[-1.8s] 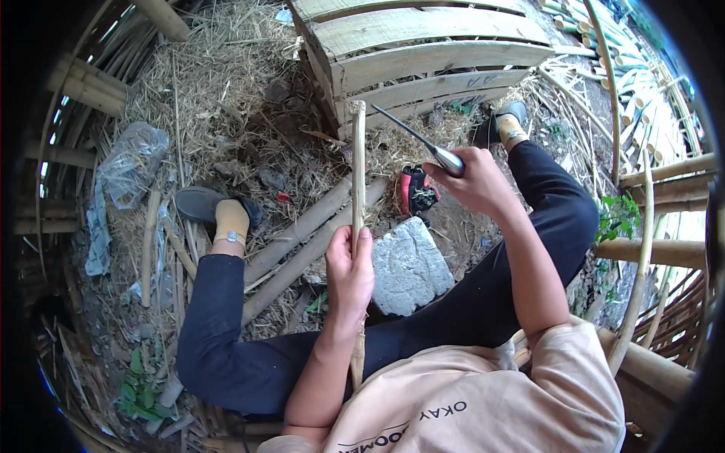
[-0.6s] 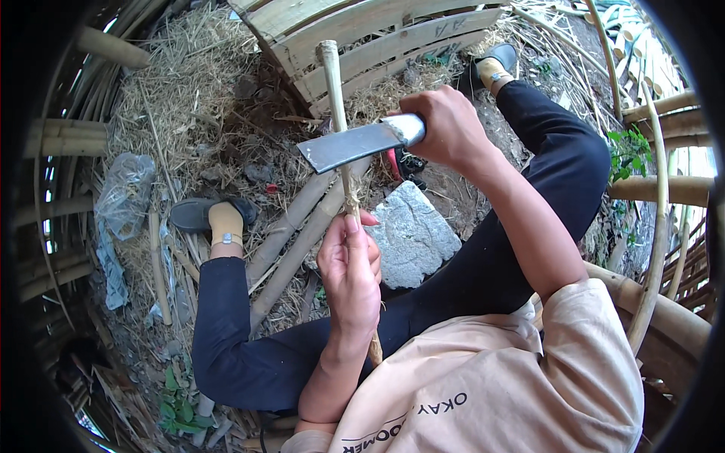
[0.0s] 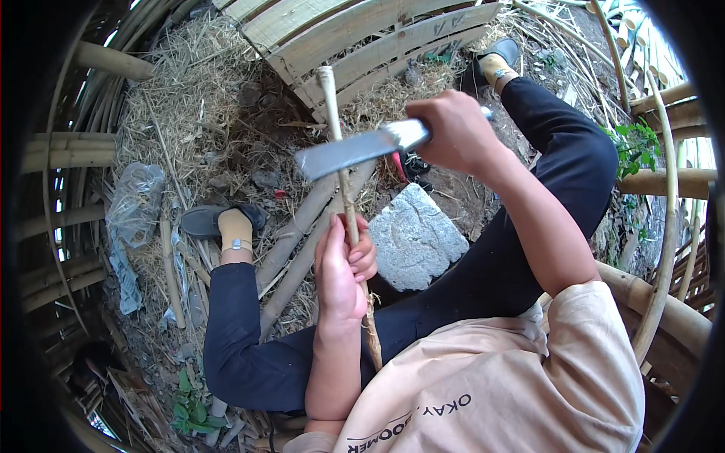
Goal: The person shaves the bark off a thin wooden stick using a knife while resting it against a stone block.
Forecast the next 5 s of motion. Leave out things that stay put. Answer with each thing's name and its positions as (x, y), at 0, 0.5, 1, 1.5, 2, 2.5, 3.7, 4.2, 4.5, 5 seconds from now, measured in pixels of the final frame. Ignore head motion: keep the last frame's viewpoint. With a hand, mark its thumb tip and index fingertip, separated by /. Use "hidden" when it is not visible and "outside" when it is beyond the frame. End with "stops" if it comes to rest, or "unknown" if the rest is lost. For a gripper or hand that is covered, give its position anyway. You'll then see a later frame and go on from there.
thin wooden stick: (350, 215) (371, 213) (355, 217) (350, 218) (360, 221) (349, 223) (367, 223) (360, 221) (349, 223) (352, 222)
metal-handled knife: (387, 139) (409, 83) (382, 160) (378, 159) (397, 90) (375, 151) (378, 123) (379, 112) (363, 144) (373, 150)
left hand: (330, 216)/(359, 225) (343, 220)/(380, 232) (349, 218)/(370, 228) (344, 214)/(364, 223) (354, 220)/(373, 233) (336, 215)/(358, 223) (356, 230)/(380, 239) (338, 222)/(372, 231) (328, 218)/(361, 226) (344, 224)/(369, 234)
right hand: (417, 136)/(416, 127) (438, 93)/(431, 80) (407, 162)/(408, 151) (404, 167)/(404, 158) (421, 98)/(414, 90) (407, 151)/(403, 144) (404, 136)/(402, 126) (404, 125)/(403, 117) (381, 164)/(394, 152) (400, 152)/(397, 144)

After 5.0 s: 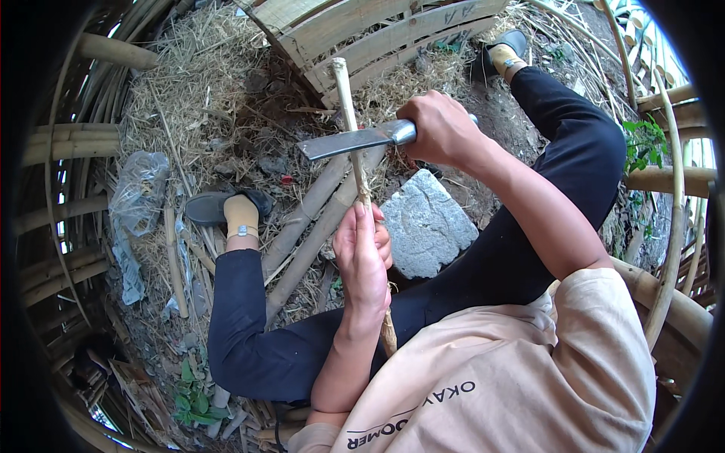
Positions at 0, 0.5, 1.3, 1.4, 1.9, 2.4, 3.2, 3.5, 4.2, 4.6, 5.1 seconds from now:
thin wooden stick: (365, 204) (372, 204) (356, 208) (355, 208) (359, 212) (358, 216) (357, 219) (364, 216) (349, 218) (359, 210) (362, 215)
metal-handled knife: (385, 134) (397, 79) (388, 122) (395, 98) (383, 152) (384, 147) (381, 149) (403, 91) (380, 146) (391, 98) (389, 147)
left hand: (357, 205)/(382, 216) (350, 203)/(384, 212) (365, 203)/(371, 216) (363, 206)/(372, 217) (363, 196)/(374, 205) (369, 200)/(365, 211) (367, 198)/(367, 210) (372, 201)/(376, 212) (361, 202)/(358, 206) (362, 197)/(370, 204) (384, 204)/(369, 202)
right hand: (413, 136)/(409, 128) (420, 99)/(417, 92) (418, 123)/(418, 117) (426, 109)/(426, 103) (417, 152)/(415, 144) (411, 157)/(419, 150) (410, 152)/(412, 142) (422, 102)/(423, 98) (405, 139)/(403, 133) (416, 108)/(411, 100) (414, 154)/(416, 143)

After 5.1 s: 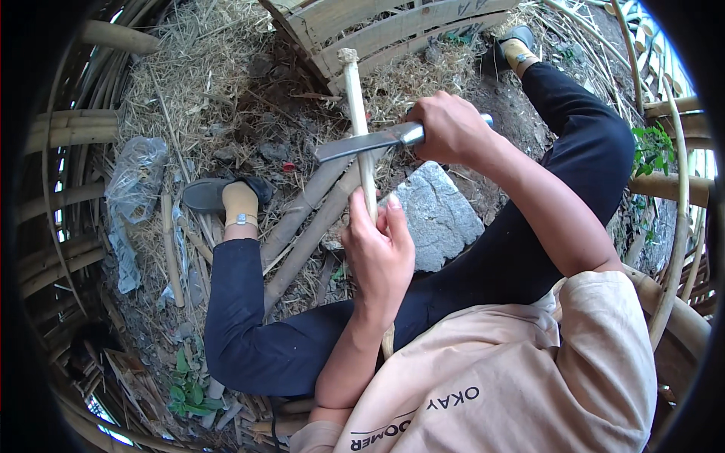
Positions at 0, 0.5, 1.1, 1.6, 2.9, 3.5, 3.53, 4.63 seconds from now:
thin wooden stick: (370, 204) (387, 204) (368, 206) (393, 197) (330, 198) (365, 186) (367, 186) (372, 193)
metal-handled knife: (399, 135) (428, 68) (394, 136) (445, 56) (447, 49) (399, 129) stops
left hand: (394, 194)/(377, 191) (406, 200)/(392, 197) (385, 192)/(377, 197) (413, 199)/(407, 206) (329, 184)/(342, 184) (353, 188)/(373, 203) (359, 190)/(377, 204) (378, 189)/(390, 201)
right hand: (424, 143)/(427, 132) (451, 79)/(446, 74) (424, 135)/(427, 129) (460, 67)/(464, 60) (474, 61)/(472, 50) (424, 141)/(428, 130) (426, 140)/(428, 129) (426, 137)/(423, 125)

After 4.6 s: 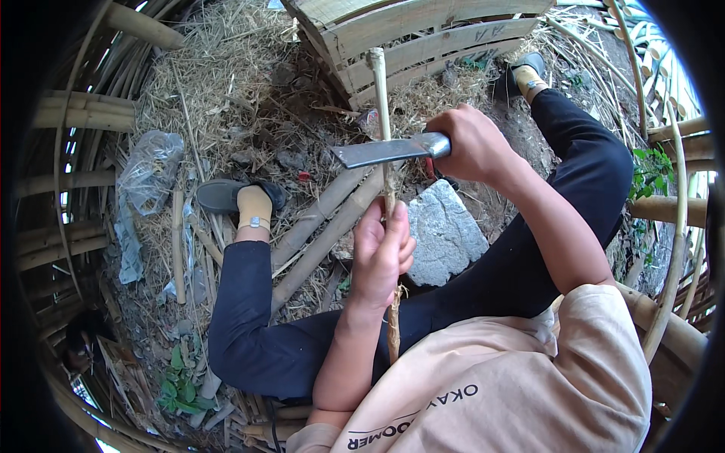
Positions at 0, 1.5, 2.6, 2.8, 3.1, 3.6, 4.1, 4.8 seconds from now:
thin wooden stick: (390, 204) (387, 212) (388, 209) (375, 215) (378, 214) (388, 214) (394, 209) (388, 210)
metal-handled knife: (415, 147) (406, 124) (415, 113) (404, 157) (407, 149) (420, 127) (431, 82) (410, 159)
left hand: (396, 201)/(406, 213) (405, 203)/(404, 214) (405, 207)/(404, 216) (396, 207)/(392, 218) (401, 211)/(392, 228) (406, 204)/(405, 218) (417, 215)/(410, 224) (402, 202)/(405, 208)
right hand: (440, 156)/(438, 146) (427, 146)/(431, 138) (434, 135)/(438, 131) (428, 164)/(430, 155) (422, 142)/(423, 137) (444, 136)/(444, 127) (452, 95)/(449, 88) (436, 161)/(437, 152)

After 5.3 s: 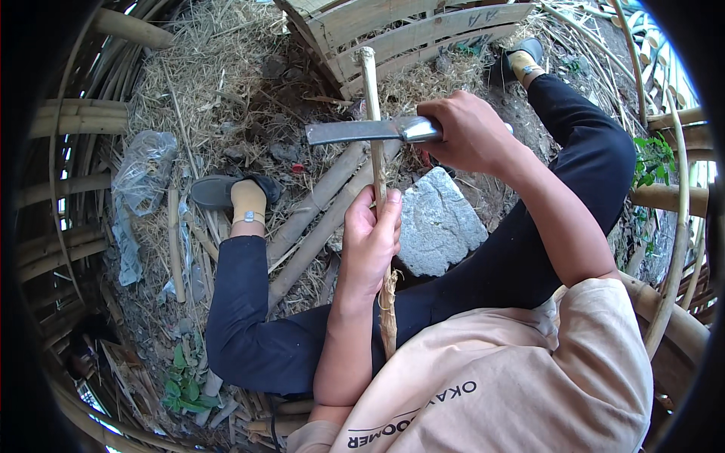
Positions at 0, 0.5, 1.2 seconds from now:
metal-handled knife: (403, 129) (402, 139) (407, 144)
left hand: (398, 191)/(399, 195) (395, 189)/(394, 196) (396, 195)/(388, 208)
right hand: (427, 142)/(432, 131) (423, 151)/(429, 138) (436, 152)/(436, 145)

